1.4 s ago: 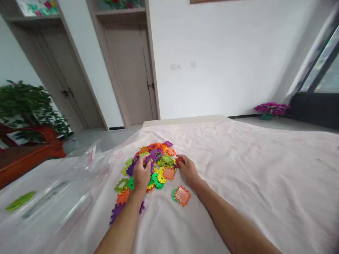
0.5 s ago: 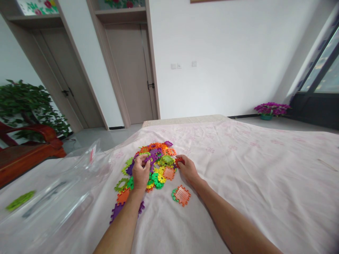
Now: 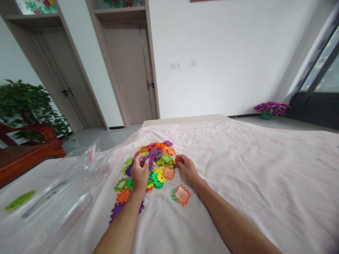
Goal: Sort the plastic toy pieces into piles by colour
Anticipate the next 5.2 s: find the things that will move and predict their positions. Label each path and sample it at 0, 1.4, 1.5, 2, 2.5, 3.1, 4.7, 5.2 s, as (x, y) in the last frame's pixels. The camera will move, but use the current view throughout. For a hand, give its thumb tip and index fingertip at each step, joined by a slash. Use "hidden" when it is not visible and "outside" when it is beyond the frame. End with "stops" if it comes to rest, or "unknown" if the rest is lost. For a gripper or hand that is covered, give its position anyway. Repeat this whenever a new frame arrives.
left hand: (147, 160)/(144, 156) (147, 161)/(144, 155) (147, 161)/(144, 156) (146, 161)/(144, 155) (145, 161)/(144, 155) (146, 162)/(145, 156) (143, 169)/(138, 153) (149, 180)/(138, 159)

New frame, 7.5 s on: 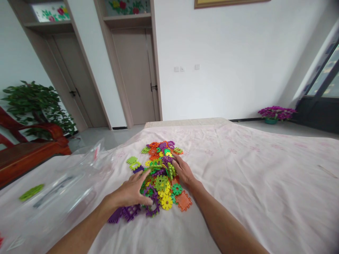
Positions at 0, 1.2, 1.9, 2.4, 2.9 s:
right hand: (174, 162)/(171, 155) (173, 145)/(174, 141) (160, 154)/(159, 154) (151, 143)/(152, 140) unknown

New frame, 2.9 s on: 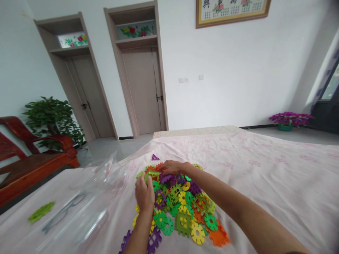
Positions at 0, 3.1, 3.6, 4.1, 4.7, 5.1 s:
left hand: (148, 177)/(145, 173) (147, 179)/(149, 174) (151, 176)/(148, 175) (164, 177)/(165, 175) (169, 237)/(167, 190) (169, 236)/(172, 200)

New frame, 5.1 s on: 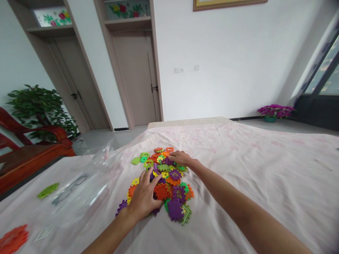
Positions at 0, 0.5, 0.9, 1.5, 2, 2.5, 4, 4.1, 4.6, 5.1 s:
heap of multicoloured plastic toy pieces: (164, 182) (165, 183) (156, 182) (150, 182) (149, 178) (148, 178) (154, 178) stops
orange square toy tile: hidden hidden hidden hidden hidden (182, 167) (199, 155) stops
orange square toy tile: (189, 193) (189, 193) (189, 193) (189, 193) (184, 182) (183, 184) (183, 184) (183, 184) (183, 184) (183, 181)
left hand: (159, 200)/(162, 176) (157, 170)/(162, 160) (187, 216)/(190, 195) (191, 212)/(192, 187) (176, 178)/(179, 173) (173, 170)/(175, 163) (141, 161)/(142, 161) (141, 161)/(142, 161) (143, 161)/(144, 160) (141, 167)/(141, 161)
right hand: (170, 158)/(171, 157) (169, 149)/(164, 153) (179, 160)/(176, 165) (190, 155)/(182, 155) (194, 155)/(188, 157) (188, 162)/(185, 158) (198, 157)/(199, 151) (199, 155)/(200, 150) (192, 160)/(192, 162) (185, 183)/(183, 174)

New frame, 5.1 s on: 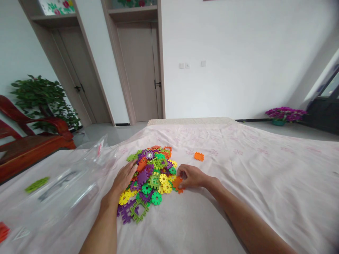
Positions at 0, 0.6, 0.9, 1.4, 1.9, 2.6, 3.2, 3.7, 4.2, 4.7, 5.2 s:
heap of multicoloured plastic toy pieces: (147, 179) (150, 179) (154, 179) (163, 181) (166, 181) stops
orange square toy tile: (199, 157) (199, 157) (199, 157) (205, 155) (207, 154) (212, 153) (212, 153) (212, 153) (212, 153) (211, 153) (209, 151)
orange square toy tile: (179, 184) (200, 155) (199, 156) (205, 154) (207, 153) (212, 152) (212, 152) (212, 152) (212, 152) (211, 152) (209, 150)
lime green square frame piece: hidden hidden hidden hidden hidden hidden hidden (192, 152) (234, 153) stops
left hand: (135, 166)/(136, 160) (132, 155)/(132, 151) (143, 153)/(144, 149) (150, 152)/(152, 149) (145, 157)/(148, 153) (157, 156)/(156, 150) (149, 156)/(150, 153) (151, 157)/(152, 155) stops
right hand: (180, 187)/(179, 177) (204, 151)/(204, 152) (197, 155)/(199, 150) (201, 156)/(204, 149) (206, 156)/(208, 150) (197, 155)/(195, 151) (186, 163)/(183, 154) (193, 158)/(192, 149) (232, 156)/(239, 153) (214, 156)/(216, 152) (211, 152)/(212, 149)

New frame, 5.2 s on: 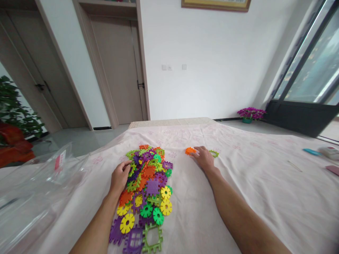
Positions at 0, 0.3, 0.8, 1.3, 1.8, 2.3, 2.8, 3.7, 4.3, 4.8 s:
purple square window piece: (167, 165) (167, 165) (169, 165) (170, 166) (170, 166) (171, 166) (186, 151) (224, 155) stops
right hand: (193, 153)/(194, 149) (177, 163)/(176, 158) (173, 168)/(170, 162) (202, 153)/(204, 147) (203, 153)/(206, 149) (170, 173)/(167, 165) (186, 156)/(184, 151) (212, 150)/(210, 146) (160, 170)/(152, 165) (156, 168)/(153, 169)

